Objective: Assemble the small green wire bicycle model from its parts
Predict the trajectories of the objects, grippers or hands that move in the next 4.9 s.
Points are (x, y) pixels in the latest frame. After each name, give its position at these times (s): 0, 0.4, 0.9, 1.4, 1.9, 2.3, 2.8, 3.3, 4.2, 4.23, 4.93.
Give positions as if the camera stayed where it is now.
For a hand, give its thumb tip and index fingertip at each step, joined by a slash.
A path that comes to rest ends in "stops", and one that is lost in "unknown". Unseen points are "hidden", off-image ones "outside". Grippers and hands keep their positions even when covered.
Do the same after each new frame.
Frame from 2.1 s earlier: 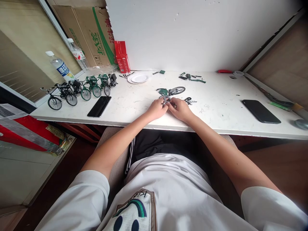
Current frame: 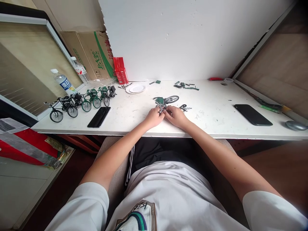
left hand: (163, 112)/(167, 111) (163, 113)/(166, 112) (163, 113)/(166, 112) (163, 111)/(165, 111) (164, 111)/(165, 111) (164, 111)/(164, 111) (166, 108)/(165, 109) (165, 108)/(163, 108) (166, 109)/(164, 108) (166, 109)/(164, 108) (165, 108)/(164, 105)
right hand: (164, 111)/(168, 114) (164, 111)/(168, 115) (164, 112)/(168, 114) (165, 109)/(166, 114) (165, 110)/(166, 113) (165, 109)/(165, 111) (171, 104)/(168, 106) (167, 106)/(166, 106) (166, 106)/(165, 107) (166, 106)/(165, 107) (168, 105)/(169, 113)

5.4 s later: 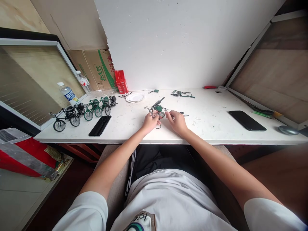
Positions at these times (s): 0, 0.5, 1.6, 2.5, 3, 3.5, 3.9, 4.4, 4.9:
right hand: (166, 112)/(169, 119) (166, 112)/(166, 116) (165, 113)/(165, 116) (164, 115)/(161, 115) (163, 117)/(161, 117) (161, 118)/(160, 118) (162, 117)/(164, 122) (162, 119)/(162, 118) (160, 120)/(164, 122)

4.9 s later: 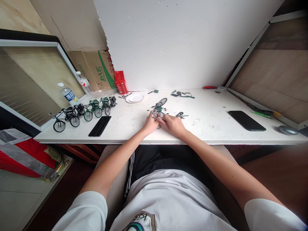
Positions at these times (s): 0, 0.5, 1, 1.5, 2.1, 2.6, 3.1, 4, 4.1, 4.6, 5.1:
right hand: (160, 120)/(164, 122) (160, 121)/(163, 122) (160, 120)/(163, 122) (164, 114)/(167, 116) (166, 112)/(166, 115) (166, 112)/(165, 115) (166, 112)/(165, 115) (164, 115)/(166, 116) stops

